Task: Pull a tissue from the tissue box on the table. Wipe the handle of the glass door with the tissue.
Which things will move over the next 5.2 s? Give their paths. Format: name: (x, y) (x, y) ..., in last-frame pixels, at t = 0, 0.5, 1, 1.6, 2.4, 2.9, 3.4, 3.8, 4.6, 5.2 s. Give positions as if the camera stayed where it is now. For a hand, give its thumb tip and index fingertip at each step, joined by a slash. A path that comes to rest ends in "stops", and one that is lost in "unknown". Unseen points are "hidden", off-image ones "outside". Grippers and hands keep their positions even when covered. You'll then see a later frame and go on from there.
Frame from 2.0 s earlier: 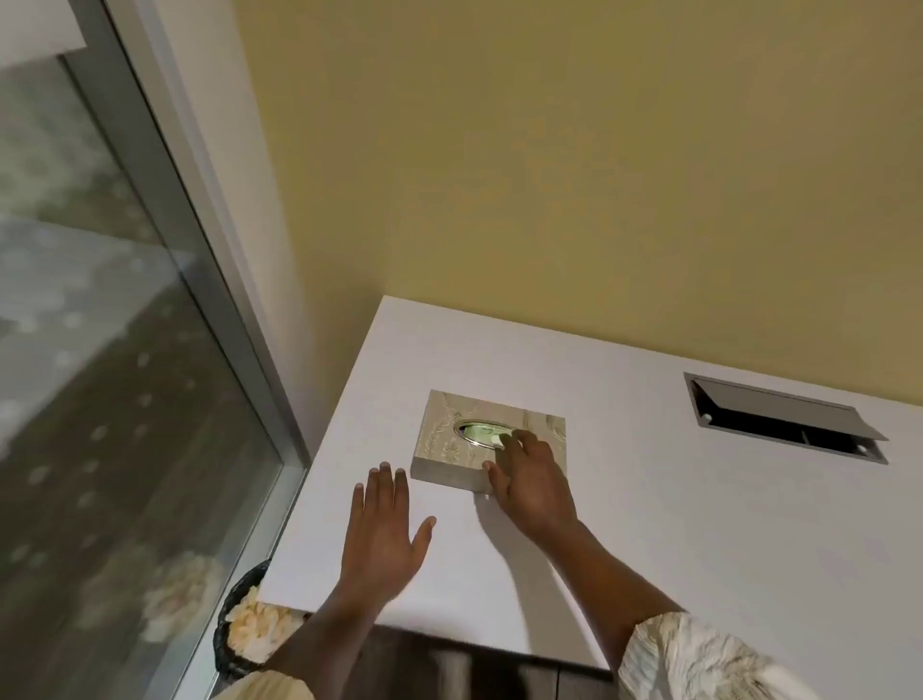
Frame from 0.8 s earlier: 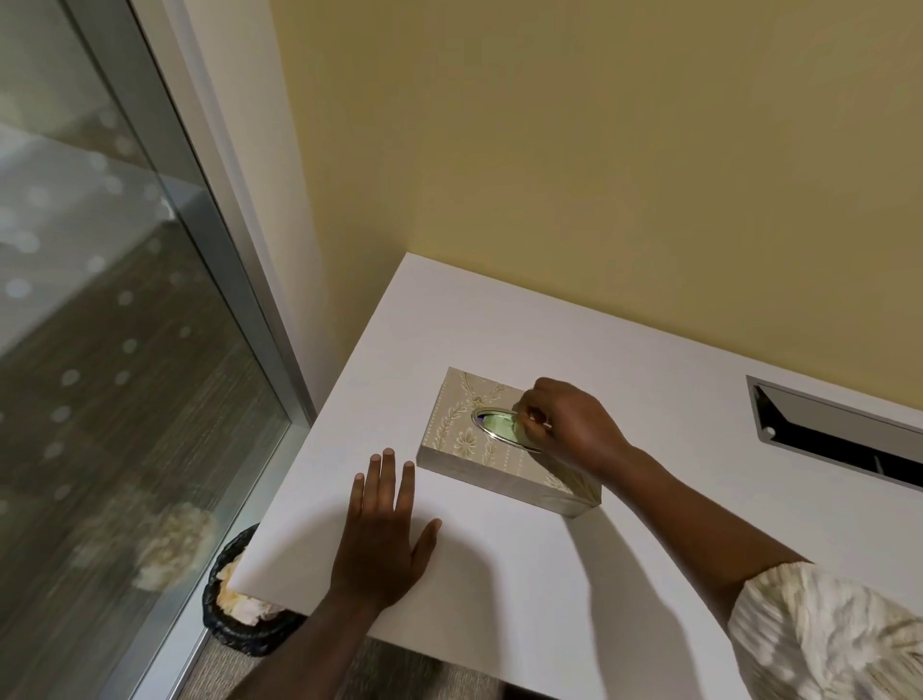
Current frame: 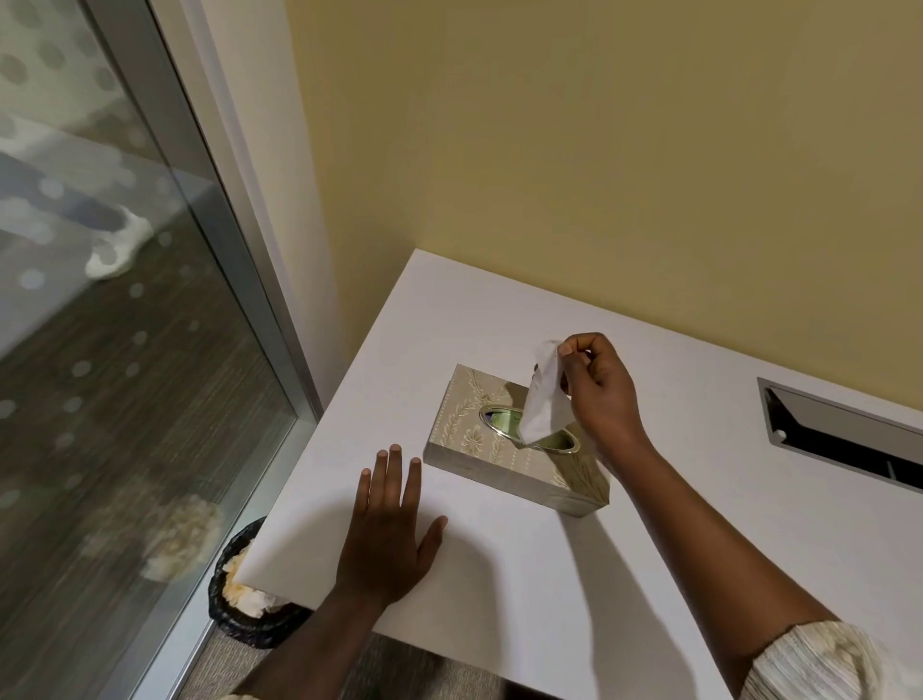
white tissue: (544, 395) (507, 425) (383, 472) (161, 685) outside hidden hidden hidden hidden hidden
left hand: (444, 515)/(415, 465) (427, 486)/(412, 460) (355, 447)/(353, 467) (129, 580)/(130, 607) unknown
right hand: (569, 354)/(559, 354) (532, 378)/(525, 382) (412, 425)/(409, 435) (147, 604)/(180, 636) outside unknown

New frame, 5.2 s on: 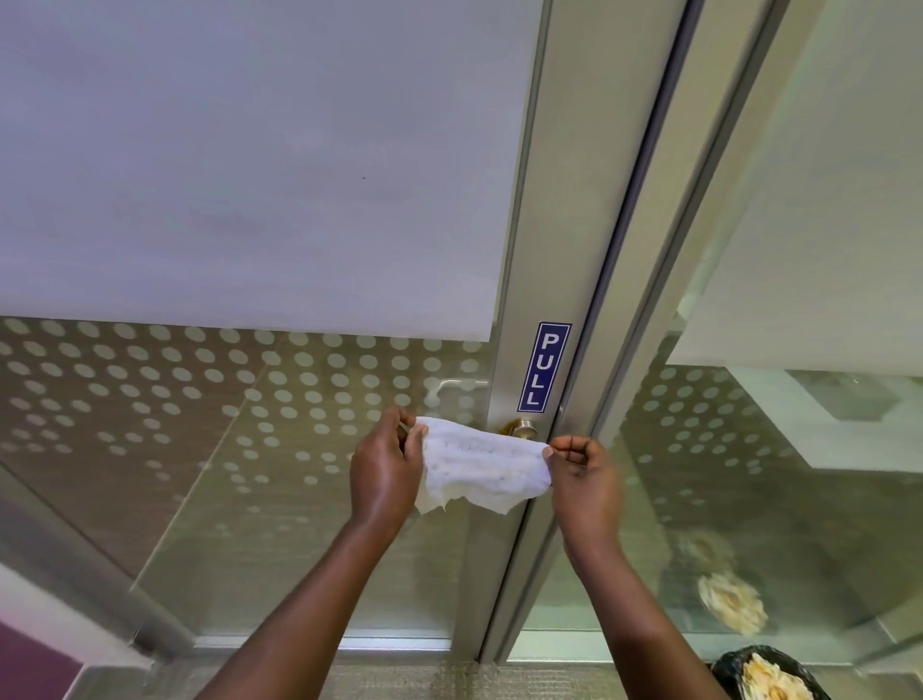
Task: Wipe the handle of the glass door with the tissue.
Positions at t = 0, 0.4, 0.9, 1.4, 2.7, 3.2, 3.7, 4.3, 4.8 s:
white tissue: (482, 466) (481, 470) (454, 475) (448, 478) (443, 497) (482, 464) (444, 465) (450, 469) (484, 470)
left hand: (416, 426)/(414, 430) (409, 444)/(405, 441) (451, 375)/(443, 355) (475, 344)/(502, 290) stops
right hand: (551, 449)/(555, 445) (554, 457)/(560, 463) (464, 472)/(470, 442) (437, 477)/(464, 474) (414, 443)/(443, 477) (418, 442)/(423, 441) (457, 483)/(457, 454) (463, 484)/(479, 481) (423, 451)/(424, 444)

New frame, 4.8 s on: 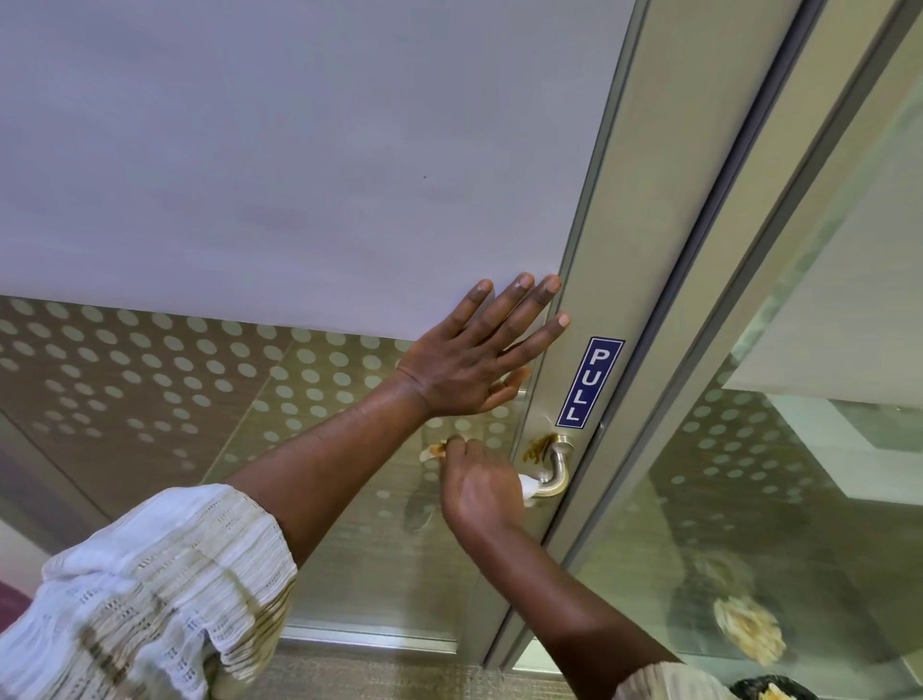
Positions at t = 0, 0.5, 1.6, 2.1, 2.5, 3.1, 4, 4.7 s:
white tissue: (516, 485) (467, 506) (533, 494) (539, 476) (540, 478) (591, 479) (585, 402) (574, 412)
right hand: (454, 462)/(455, 454) (477, 487)/(490, 484) (546, 528)/(540, 470) (558, 470)/(539, 467) (550, 450)/(554, 444) (608, 482)/(613, 468) (552, 429)/(556, 414) (556, 466)/(553, 439)

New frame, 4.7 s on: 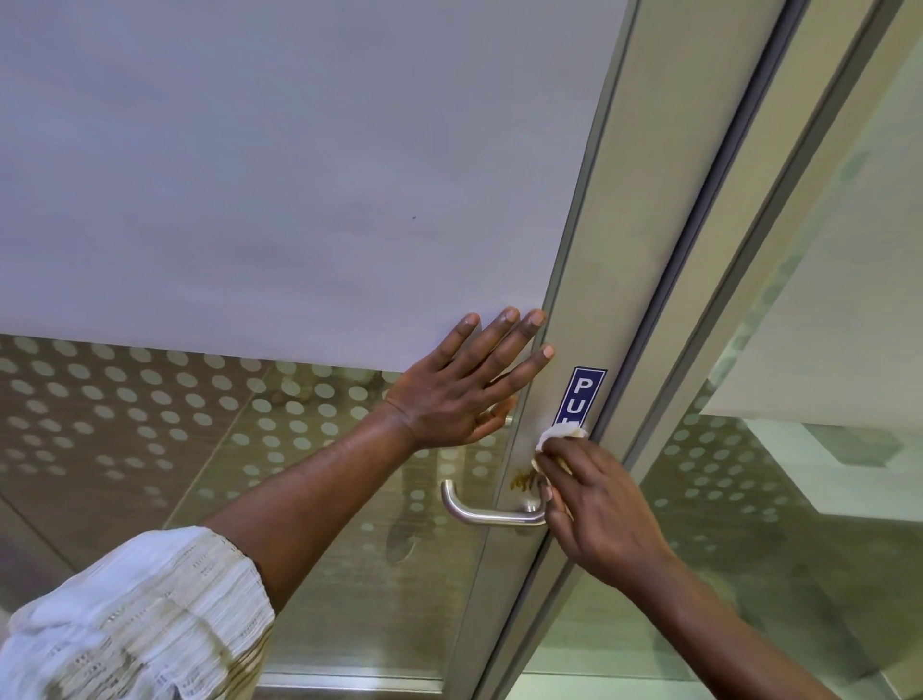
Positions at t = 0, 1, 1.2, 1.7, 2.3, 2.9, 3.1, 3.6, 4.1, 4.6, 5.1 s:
white tissue: (558, 439) (558, 469) (574, 487) (529, 509) (515, 488) (523, 474) (514, 491) (514, 498) (568, 515) (579, 470) (524, 445)
right hand: (543, 494)/(538, 467) (546, 516)/(543, 462) (552, 538)/(561, 478) (476, 567)/(505, 528) (453, 525)/(497, 479) (449, 508)/(506, 462) (455, 534)/(498, 485) (470, 550)/(494, 502) (528, 550)/(538, 515) (564, 479)/(562, 463) (515, 461)/(519, 444)

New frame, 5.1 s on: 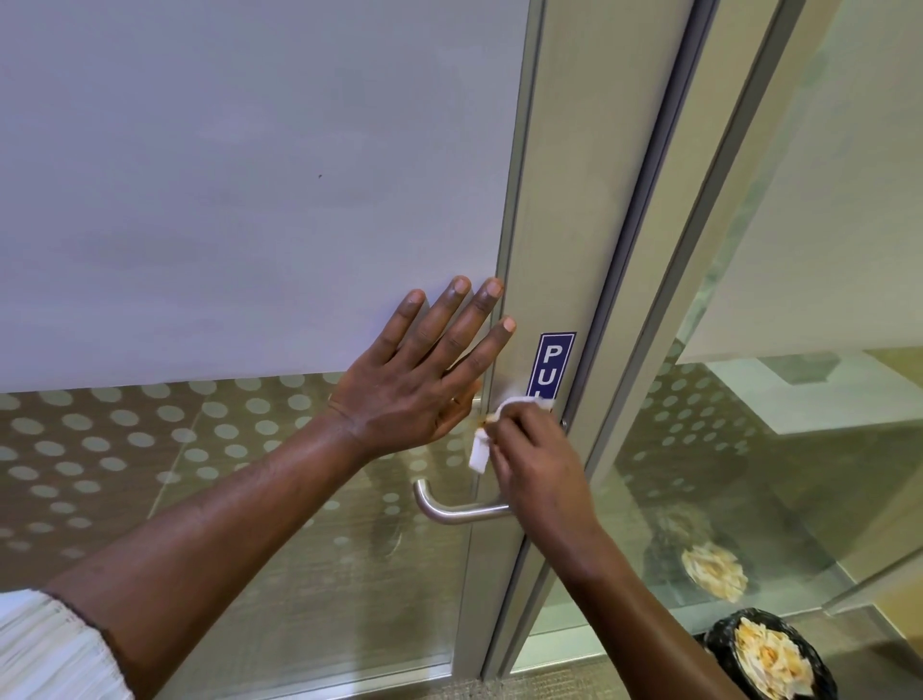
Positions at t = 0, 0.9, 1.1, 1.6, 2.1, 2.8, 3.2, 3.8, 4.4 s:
white tissue: (498, 427) (511, 455) (528, 447) (502, 439) (537, 470) (522, 517) (462, 515) (417, 477) (501, 493)
right hand: (490, 446)/(492, 428) (508, 447)/(531, 429) (541, 438)/(548, 443) (497, 468)/(496, 448) (541, 467)/(537, 470) (531, 515)/(519, 511) (458, 529)/(455, 509) (427, 489)/(414, 471) (524, 512)/(513, 499)

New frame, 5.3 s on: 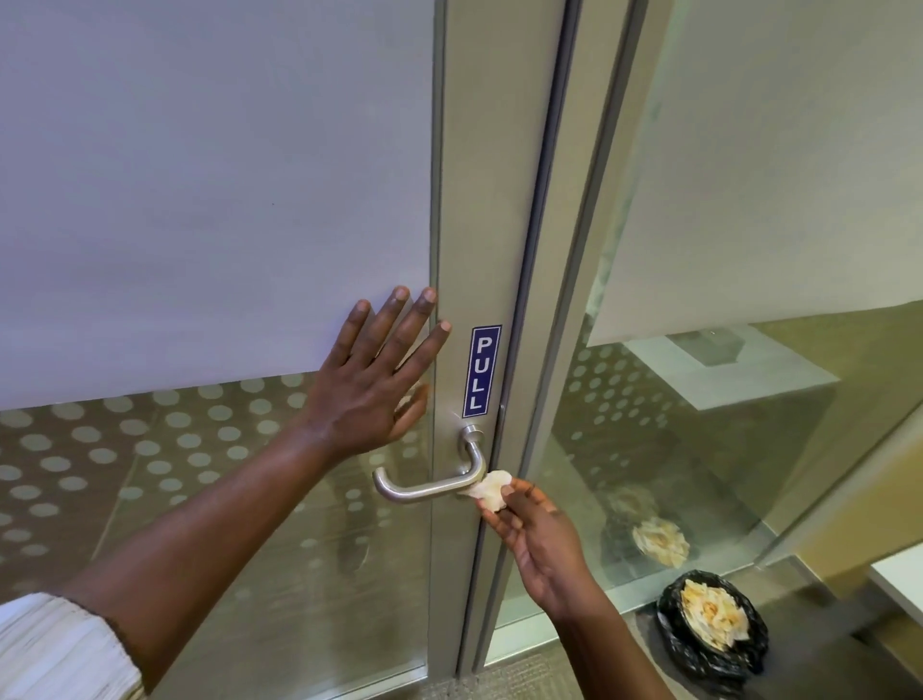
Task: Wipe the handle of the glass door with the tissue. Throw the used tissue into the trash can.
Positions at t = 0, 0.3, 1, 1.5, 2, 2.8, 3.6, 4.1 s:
white tissue: (490, 489) (542, 493) (780, 515) (892, 515) (905, 512) (798, 580) (728, 631) hidden
left hand: (423, 372)/(435, 309) (498, 434)/(501, 370) (724, 506)/(713, 448) (820, 510)/(810, 459) (832, 501)/(817, 473) (765, 571)/(751, 550) (709, 627)/(707, 598) (712, 617)/(712, 585)
right hand: (501, 493)/(499, 484) (553, 491)/(557, 488) (791, 519)/(786, 504) (906, 516)/(895, 504) (915, 510)/(922, 504) (807, 584)/(799, 577) (730, 636)/(726, 633) (738, 616)/(739, 614)

